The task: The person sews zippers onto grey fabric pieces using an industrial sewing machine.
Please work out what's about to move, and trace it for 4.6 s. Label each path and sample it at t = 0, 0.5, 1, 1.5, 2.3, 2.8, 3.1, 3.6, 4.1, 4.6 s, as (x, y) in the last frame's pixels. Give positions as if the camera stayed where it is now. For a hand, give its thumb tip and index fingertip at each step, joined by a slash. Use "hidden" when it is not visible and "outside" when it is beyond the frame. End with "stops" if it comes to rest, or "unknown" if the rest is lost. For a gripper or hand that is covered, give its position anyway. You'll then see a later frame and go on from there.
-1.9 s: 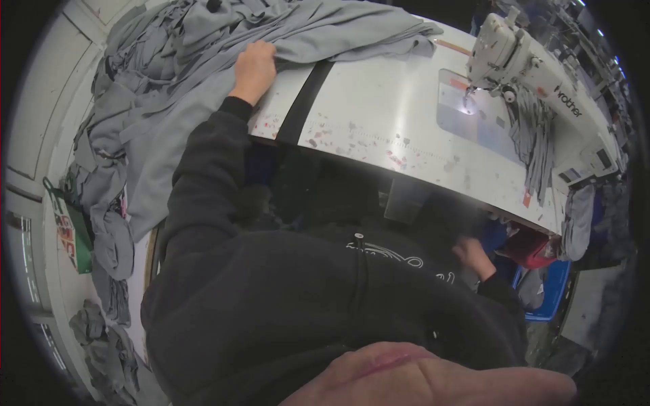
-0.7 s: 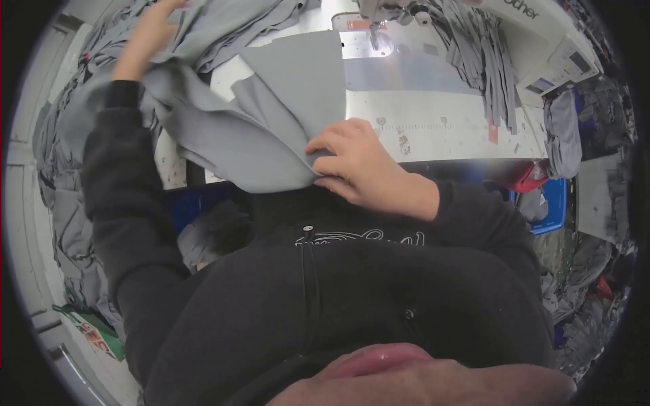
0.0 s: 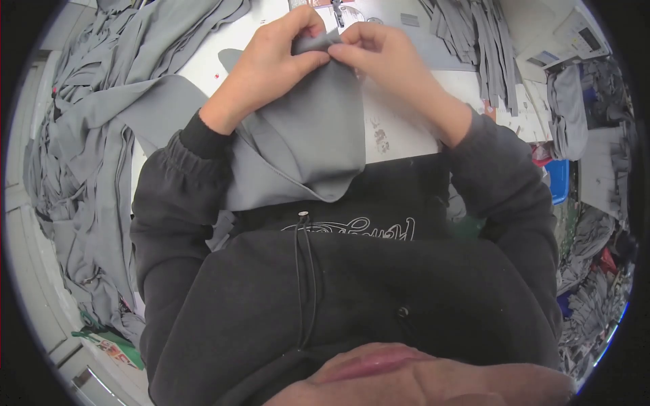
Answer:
grey fabric piece: (289, 137) (290, 132) (289, 134) (272, 141) (303, 130) (304, 134) (305, 133) (301, 127) (294, 120) (300, 116)
left hand: (318, 53)/(310, 43) (309, 29)/(309, 32) (313, 27)/(304, 37) (297, 10)/(293, 14) (320, 33)/(322, 24) (333, 60)/(340, 38) (332, 61)/(341, 38) (325, 50)/(336, 31) (325, 36)/(326, 15) (328, 29)/(307, 25)
right hand: (331, 52)/(344, 59) (338, 30)/(329, 32) (327, 38)/(316, 34) (312, 193)/(343, 195) (355, 95)/(353, 57) (354, 78)/(348, 40) (354, 80)/(348, 40) (350, 77)/(347, 44) (351, 82)/(351, 48) (365, 79)/(357, 55)

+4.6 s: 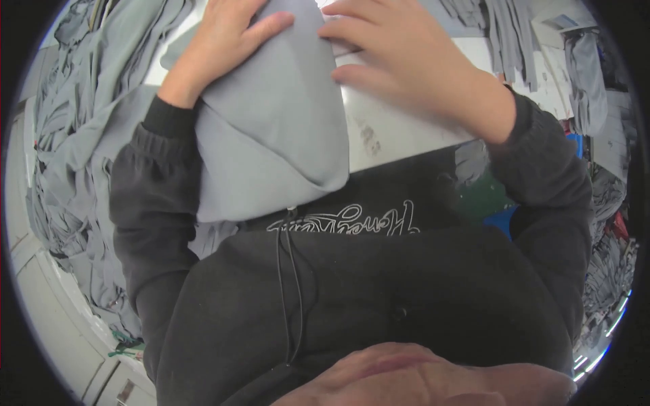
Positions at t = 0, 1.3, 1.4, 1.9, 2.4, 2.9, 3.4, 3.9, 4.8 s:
grey fabric piece: (272, 122) (276, 163) (267, 142) (250, 61) (251, 47) (256, 47) (250, 45) (233, 91) (241, 113)
left hand: (287, 9)/(262, 9) (272, 79)/(292, 69) (278, 41)/(286, 5) outside outside outside outside (241, 31)/(196, 58) (282, 27)/(292, 3)
right hand: (344, 64)/(329, 36) (355, 164)/(349, 158) (360, 159)/(350, 157) (319, 69)/(317, 43) (313, 61)/(304, 31) (316, 53)/(298, 29) (318, 53)/(317, 36) (316, 84)/(333, 76) (323, 99)/(323, 88)

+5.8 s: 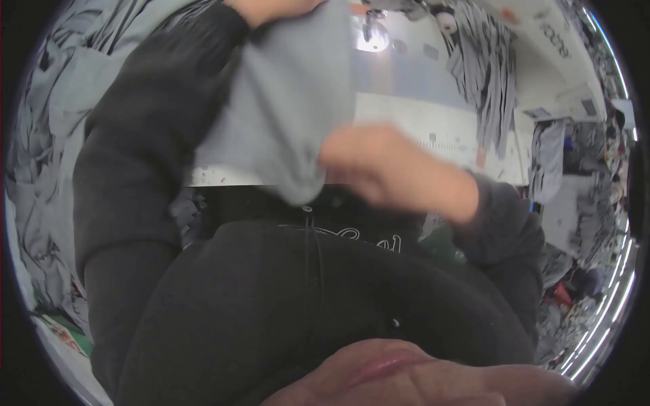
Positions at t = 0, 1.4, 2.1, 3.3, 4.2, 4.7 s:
grey fabric piece: hidden (311, 126) (308, 129) (336, 135) (308, 123) (299, 126)
grey zipper: hidden hidden hidden (464, 83) (371, 118) (364, 136)

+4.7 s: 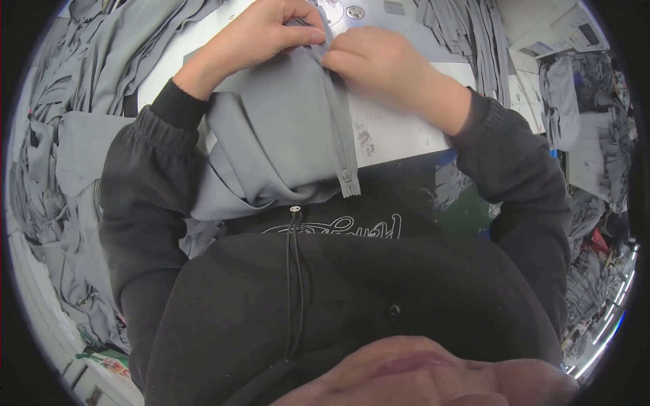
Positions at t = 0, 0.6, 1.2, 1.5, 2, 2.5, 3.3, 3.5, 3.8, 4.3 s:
grey fabric piece: (266, 127) (275, 132) (280, 134) (276, 129) (279, 127) (280, 126) (279, 125) stops
grey zipper: (336, 117) (341, 116) (345, 110) (349, 98) (356, 95) stops
left hand: (317, 35)/(314, 47) (294, 27)/(307, 31) (301, 35)/(312, 35) (300, 30)/(309, 37) (302, 26)/(301, 42) (291, 32)/(306, 42) (294, 30)/(309, 40) (294, 31)/(313, 39) (289, 32)/(309, 40) (292, 30)/(307, 39)
right hand: (348, 58)/(334, 63) (358, 65)/(365, 70) (349, 57)/(358, 72) (345, 51)/(358, 65) (352, 47)/(350, 58) (347, 48)/(344, 59) (346, 53)/(342, 63) (347, 51)/(341, 61) (348, 46)/(346, 54) (350, 44)/(361, 59)

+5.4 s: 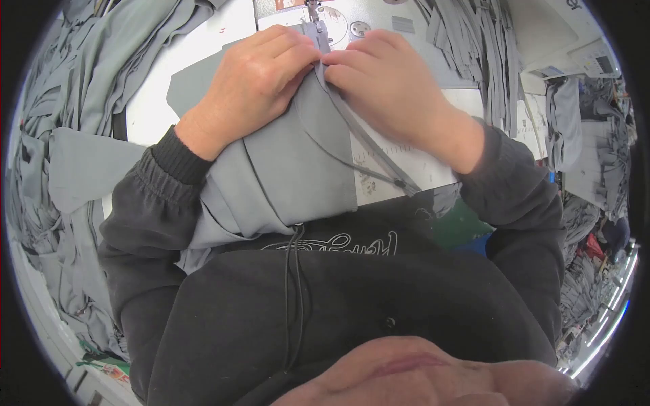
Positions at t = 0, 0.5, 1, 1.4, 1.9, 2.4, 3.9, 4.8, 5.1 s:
grey fabric piece: (274, 155) (275, 156) (273, 155) (274, 151) (274, 147) (272, 151) (274, 167) (271, 184) (277, 191)
grey zipper: (353, 124) (352, 123) (349, 116) (351, 106) (352, 101) (338, 91) (338, 111) (340, 120) (353, 128)
left hand: (305, 53)/(313, 60) (307, 58)/(321, 59) (308, 66)/(321, 57) (307, 54)/(319, 47) (304, 48)/(317, 43) (302, 51)/(314, 44) (290, 53)/(297, 73) (305, 74)/(301, 86) (304, 96)/(320, 104)
right hand: (349, 70)/(353, 87) (353, 68)/(351, 83) (347, 69)/(348, 73) (345, 59)/(328, 50) (339, 54)/(326, 45) (346, 105)/(357, 106) (384, 144)/(360, 154) (379, 140)/(362, 156) (399, 143)/(371, 160)

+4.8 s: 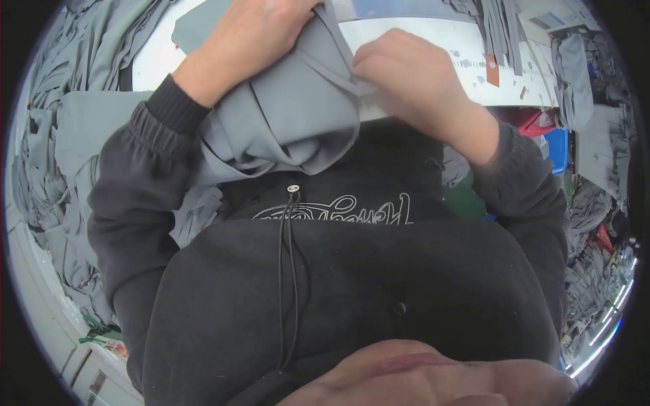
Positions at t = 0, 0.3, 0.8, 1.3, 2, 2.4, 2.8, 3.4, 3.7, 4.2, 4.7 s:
grey fabric piece: (269, 107) (274, 110) (265, 146) (227, 78) (222, 81) (223, 79) (219, 78) (217, 65) (221, 69) stops
grey zipper: (338, 43) (350, 46) (346, 44) (334, 48) (325, 51) (324, 52) (324, 51) (324, 50) (324, 44) (325, 51) (323, 50)
left hand: (303, 5)/(299, 14) (302, 22)/(317, 28) (313, 67)/(329, 77) (319, 108)/(328, 103) (309, 100)/(298, 116) (312, 100)/(298, 116) (315, 92)/(309, 105) (311, 72)/(294, 101) (326, 75)/(305, 106) (309, 83)/(309, 95) (313, 90)/(321, 85)
right hand: (379, 62)/(362, 75) (399, 60)/(371, 73) (382, 67)/(371, 81) (371, 71)/(358, 86) (359, 78)/(352, 92) (358, 83)/(347, 94) (357, 81)/(362, 97) (358, 80)/(361, 95) (366, 77)/(371, 99) (355, 83)/(350, 92) (356, 84)/(344, 89)

